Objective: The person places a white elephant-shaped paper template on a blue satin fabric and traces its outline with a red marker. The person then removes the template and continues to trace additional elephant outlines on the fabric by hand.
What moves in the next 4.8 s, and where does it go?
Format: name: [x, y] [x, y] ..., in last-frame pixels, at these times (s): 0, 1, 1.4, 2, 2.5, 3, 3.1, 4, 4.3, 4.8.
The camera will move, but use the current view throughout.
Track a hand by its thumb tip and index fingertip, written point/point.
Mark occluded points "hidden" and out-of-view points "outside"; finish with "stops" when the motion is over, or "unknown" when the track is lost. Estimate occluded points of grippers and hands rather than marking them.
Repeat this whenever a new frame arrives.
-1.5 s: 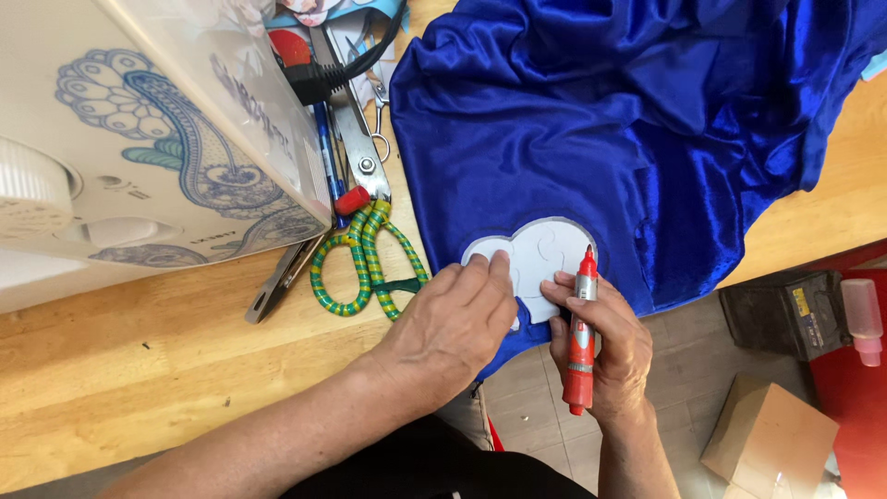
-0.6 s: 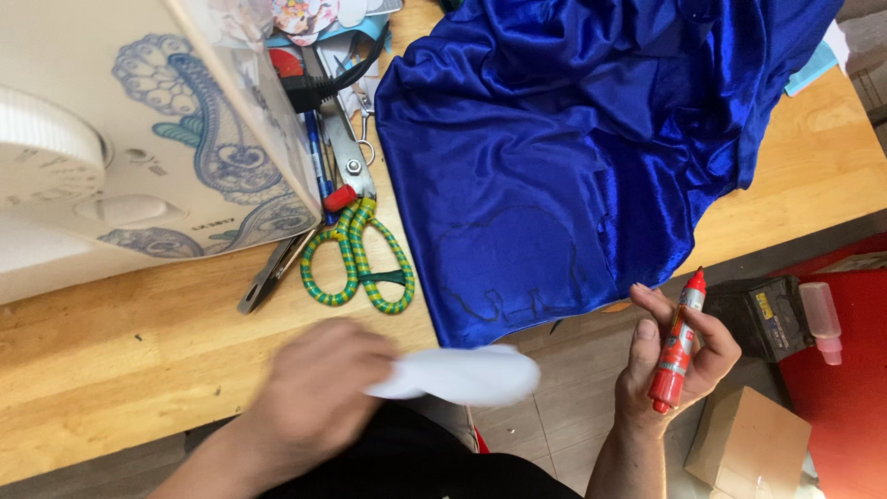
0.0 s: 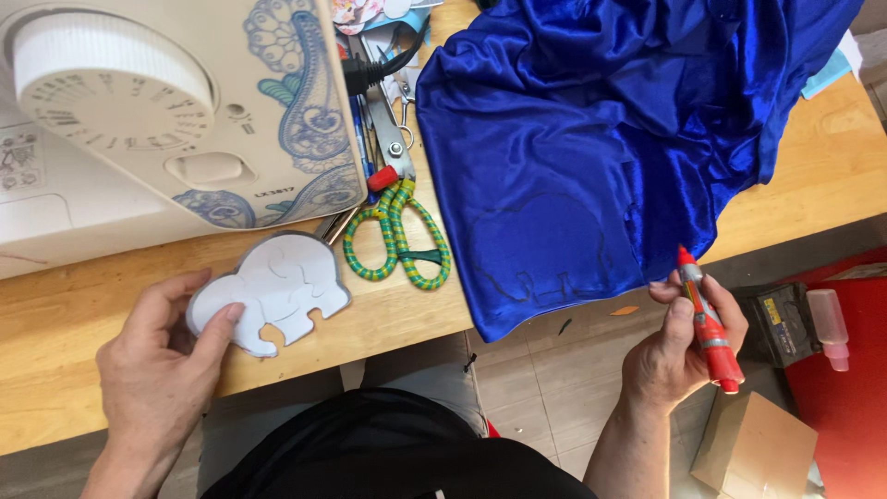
white paper elephant template: [272, 291] [292, 289] [292, 289] [295, 294] stops
red marker: [707, 319] [659, 289] [642, 288] [573, 251] stops
left hand: [232, 310]/[206, 279] [199, 316]/[204, 272] [213, 306]/[205, 273] [203, 306]/[201, 295] [197, 304]/[195, 291] [194, 301]/[195, 289] [192, 302]/[195, 289] [503, 339]/[490, 272] [515, 348]/[492, 275] [513, 349]/[493, 276]
right hand: [683, 303]/[712, 286] [637, 278]/[658, 258] [608, 271]/[622, 258] [542, 255]/[566, 241] [542, 254]/[569, 243] [541, 255]/[570, 238] [543, 254]/[572, 238] [544, 255]/[569, 242] stops

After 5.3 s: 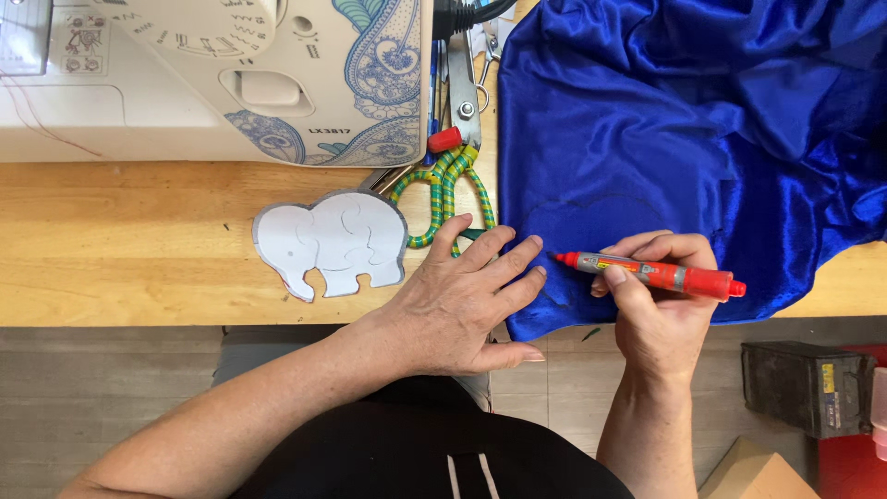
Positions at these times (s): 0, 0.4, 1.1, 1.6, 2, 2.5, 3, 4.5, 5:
red marker: [650, 273] [648, 274] [708, 289] [829, 345] [818, 332] [747, 292] [701, 248] [671, 252] [666, 255]
left hand: [543, 356]/[539, 273] [543, 358]/[540, 275] [538, 365]/[512, 308] [507, 360]/[497, 345] [503, 385]/[484, 367] [490, 383]/[490, 363] [533, 358]/[522, 320] [562, 202]/[561, 202] [557, 207]/[567, 187]
right hand: [613, 264]/[646, 259] [609, 268]/[642, 259] [672, 276]/[707, 275] [821, 334]/[838, 347] [803, 317]/[822, 327] [737, 282]/[767, 286] [672, 240]/[711, 239] [644, 238]/[683, 240] [634, 241]/[673, 241]

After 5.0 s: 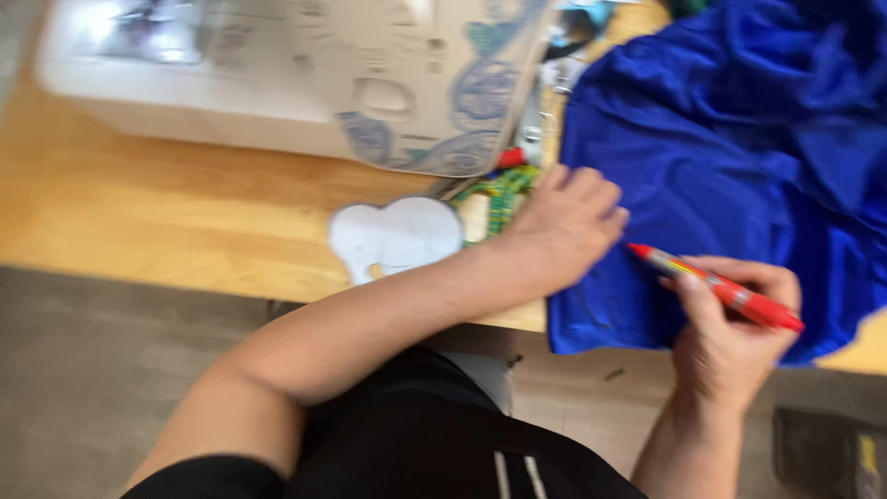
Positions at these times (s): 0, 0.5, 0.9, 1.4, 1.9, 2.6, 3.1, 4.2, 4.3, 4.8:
red marker: [715, 287] [711, 286] [709, 286] [711, 287] [706, 291] [713, 289] [713, 291] [739, 301] [732, 301] [727, 297]
left hand: [609, 232]/[620, 214] [593, 225]/[620, 214] [584, 220]/[614, 211] [594, 227]/[631, 226] [593, 230]/[630, 226] [588, 227]/[631, 225] [589, 230]/[630, 225] [602, 254]/[603, 251] [613, 276]/[604, 287] [601, 313]/[571, 338]
right hand: [684, 270]/[723, 275] [679, 267]/[722, 275] [678, 268]/[723, 276] [683, 273]/[717, 280] [675, 281]/[713, 282] [681, 278]/[719, 281] [682, 284]/[721, 281] [708, 292]/[745, 286] [711, 295]/[743, 288] [704, 292]/[738, 288]

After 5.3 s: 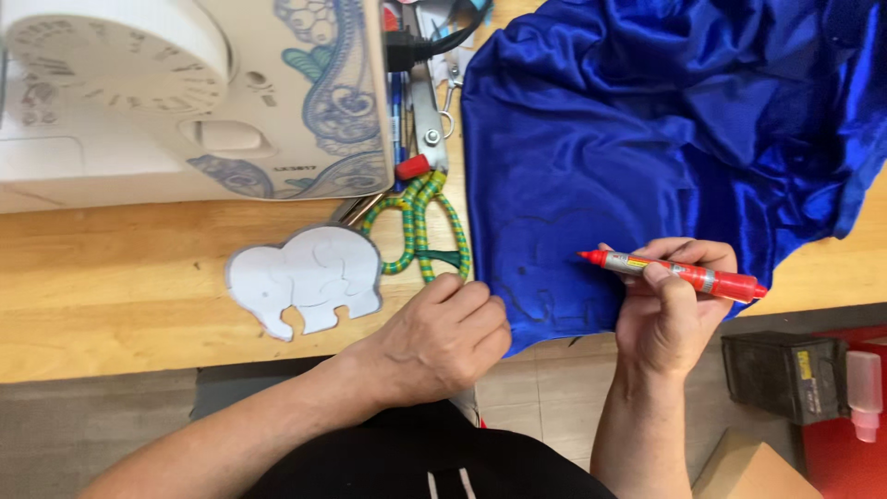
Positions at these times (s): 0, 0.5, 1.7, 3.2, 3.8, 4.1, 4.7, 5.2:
red marker: [672, 273] [673, 274] [648, 299] [644, 299] [643, 300] [644, 300] [657, 307] [658, 311]
left hand: [501, 313]/[481, 343] [493, 328]/[498, 314] [509, 367]/[513, 316] [511, 370]/[506, 320] [512, 370]/[513, 318] [515, 327]/[546, 285] [536, 271]/[569, 247] [539, 286]/[570, 248]
right hand: [655, 268]/[681, 262] [651, 268]/[681, 261] [619, 288]/[658, 287] [614, 286]/[658, 286] [614, 287]/[655, 286] [616, 286]/[653, 288] [631, 299]/[665, 293] [630, 302]/[667, 299]

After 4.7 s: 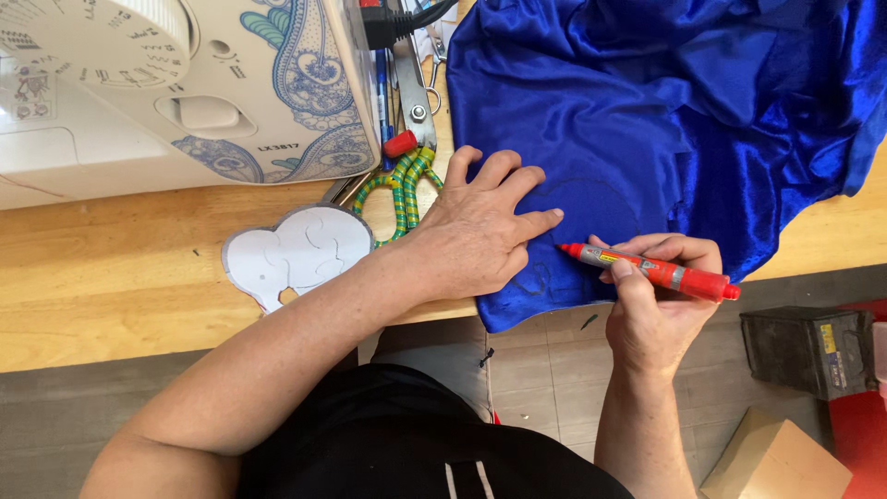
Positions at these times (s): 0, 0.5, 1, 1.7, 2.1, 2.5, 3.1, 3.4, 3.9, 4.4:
red marker: [649, 270] [650, 275] [646, 273] [646, 274] [641, 274] [664, 278] [628, 317] [651, 333] [646, 326] [630, 330]
left hand: [525, 242]/[559, 216] [530, 256]/[559, 217] [528, 276]/[557, 216] [521, 329]/[537, 299] [525, 342]/[533, 301] [522, 346]/[532, 303] [523, 351]/[541, 308] [524, 345]/[541, 303] stops
right hand: [622, 264]/[656, 255] [622, 267]/[658, 261] [618, 266]/[652, 260] [616, 265]/[652, 257] [612, 270]/[646, 258] [634, 273]/[668, 263] [597, 303]/[638, 310] [626, 317]/[663, 322] [620, 311]/[667, 319] [606, 314]/[645, 322]

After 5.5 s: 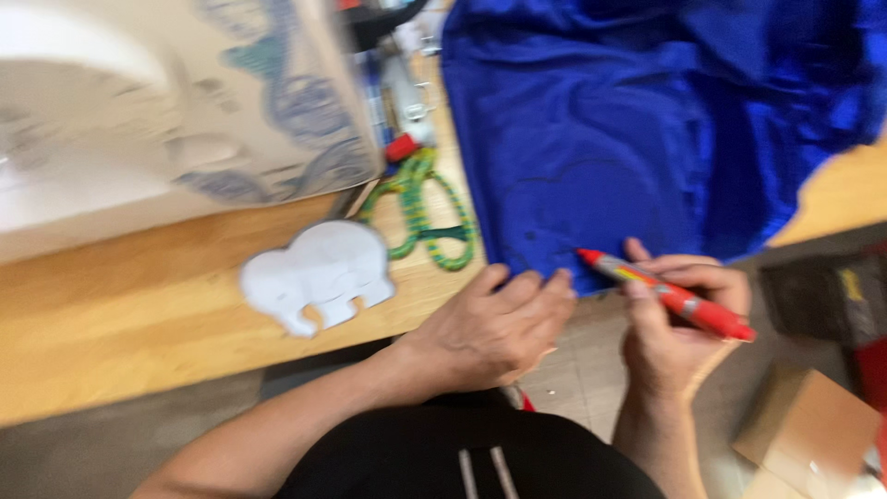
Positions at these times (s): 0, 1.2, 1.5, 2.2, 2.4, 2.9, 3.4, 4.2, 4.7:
red marker: [667, 294] [672, 283] [701, 281] [737, 283] [708, 275] [697, 274] [695, 272] [705, 271] [716, 236]
left hand: [555, 338]/[573, 298] [558, 338]/[573, 299] [555, 332]/[571, 299] [555, 336]/[571, 298] [556, 334]/[572, 301] [556, 327]/[564, 305] [553, 319]/[560, 303] [552, 318]/[564, 301] [569, 295]/[577, 252]
right hand: [638, 279]/[675, 283] [639, 267]/[682, 272] [673, 269]/[714, 268] [711, 271]/[748, 270] [683, 265]/[721, 261] [668, 263]/[703, 262] [665, 263]/[704, 262] [676, 259]/[716, 260] [687, 229]/[726, 224]

